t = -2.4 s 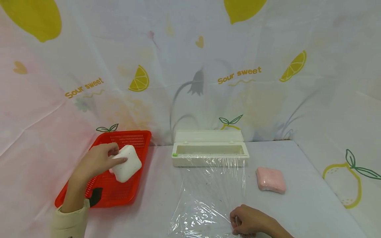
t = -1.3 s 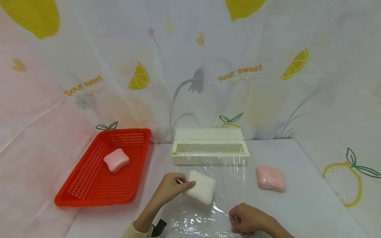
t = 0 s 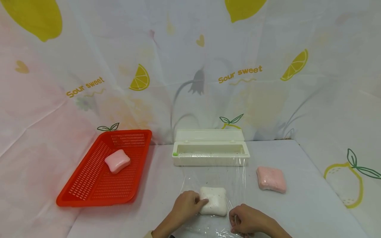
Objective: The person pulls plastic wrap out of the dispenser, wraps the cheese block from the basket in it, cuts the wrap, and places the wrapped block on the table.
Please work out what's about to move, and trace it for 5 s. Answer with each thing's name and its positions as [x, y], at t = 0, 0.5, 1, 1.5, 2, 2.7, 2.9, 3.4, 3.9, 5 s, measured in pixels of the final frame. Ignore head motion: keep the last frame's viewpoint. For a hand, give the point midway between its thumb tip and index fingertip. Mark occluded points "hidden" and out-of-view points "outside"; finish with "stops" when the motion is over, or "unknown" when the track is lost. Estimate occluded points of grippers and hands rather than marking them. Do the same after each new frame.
white square cheese block: [213, 201] [212, 199] [212, 199] [212, 199] [212, 199] [212, 199] [212, 199] [212, 199] [212, 197] [212, 176]
clear plastic wrap sheet: [210, 200] [211, 200] [211, 198] [211, 195] [212, 188] [212, 188] [212, 188] [213, 188] [212, 188] [212, 173]
left hand: [200, 207] [185, 225] [178, 229] [178, 225] [181, 204] [186, 196] [186, 196] [192, 205] [200, 210] [200, 173]
right hand: [229, 232] [230, 231] [230, 232] [236, 229] [236, 203] [232, 193] [232, 194] [230, 190] [218, 205] [218, 172]

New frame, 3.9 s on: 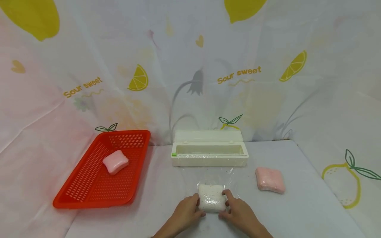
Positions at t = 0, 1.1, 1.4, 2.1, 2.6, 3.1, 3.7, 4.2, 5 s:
white square cheese block: [211, 198] [211, 177] [210, 173] stops
clear plastic wrap sheet: [211, 189] [211, 173] [210, 171] stops
left hand: [199, 211] [199, 174] [199, 168] [196, 163] [172, 153] stops
right hand: [217, 206] [217, 173] [215, 169] [215, 165] [217, 166] [218, 166] [210, 156] [176, 154] [172, 154]

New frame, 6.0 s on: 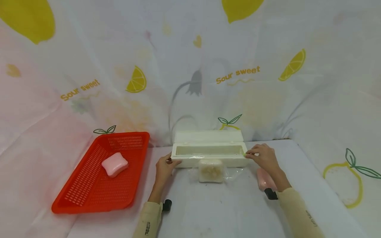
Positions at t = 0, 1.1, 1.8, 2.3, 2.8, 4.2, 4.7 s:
left hand: [174, 156] [179, 159] [180, 163] [181, 165] [183, 165] [196, 180] [193, 175]

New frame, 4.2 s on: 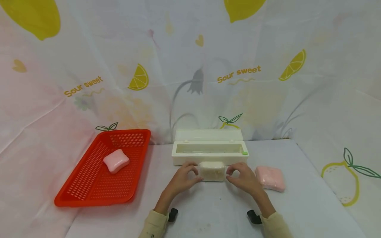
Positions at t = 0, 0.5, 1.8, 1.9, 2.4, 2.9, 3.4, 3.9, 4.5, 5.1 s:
white square cheese block: [211, 171] [212, 173] [212, 174] [213, 174] [210, 180] [210, 195] [209, 198] stops
clear plastic wrap sheet: [211, 171] [212, 173] [212, 174] [213, 174] [211, 181] [210, 195] stops
left hand: [196, 177] [193, 172] [196, 174] [196, 172] [196, 167] [205, 176] [206, 179] [199, 183] [200, 217] [204, 219]
right hand: [225, 176] [226, 174] [222, 177] [222, 178] [217, 197] [211, 217] [207, 219] [216, 207] [210, 217] [208, 220]

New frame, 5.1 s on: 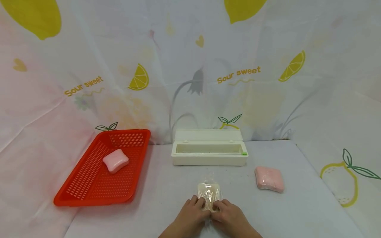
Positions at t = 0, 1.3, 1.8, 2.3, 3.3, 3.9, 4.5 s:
left hand: [203, 219] [206, 206] [215, 208] [209, 212] [199, 206] [204, 210] [203, 210]
right hand: [208, 220] [210, 202] [217, 196] [227, 187] [222, 196] [213, 218] [209, 215]

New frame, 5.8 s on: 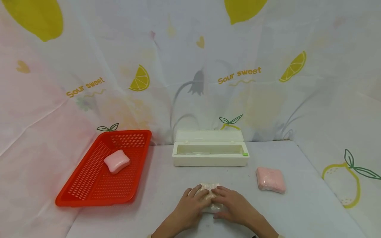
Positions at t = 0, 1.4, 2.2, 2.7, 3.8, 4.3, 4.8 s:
white square cheese block: [211, 198] [212, 204] [213, 204] [211, 204] [293, 171] [295, 180] [297, 180]
clear plastic wrap sheet: [211, 198] [212, 204] [213, 204] [211, 204] [293, 171] [295, 180] [297, 180]
left hand: [204, 207] [201, 191] [204, 201] [201, 197] [197, 198] [195, 198] [188, 184]
right hand: [209, 209] [215, 192] [213, 202] [209, 206] [294, 172] [297, 179] [297, 174]

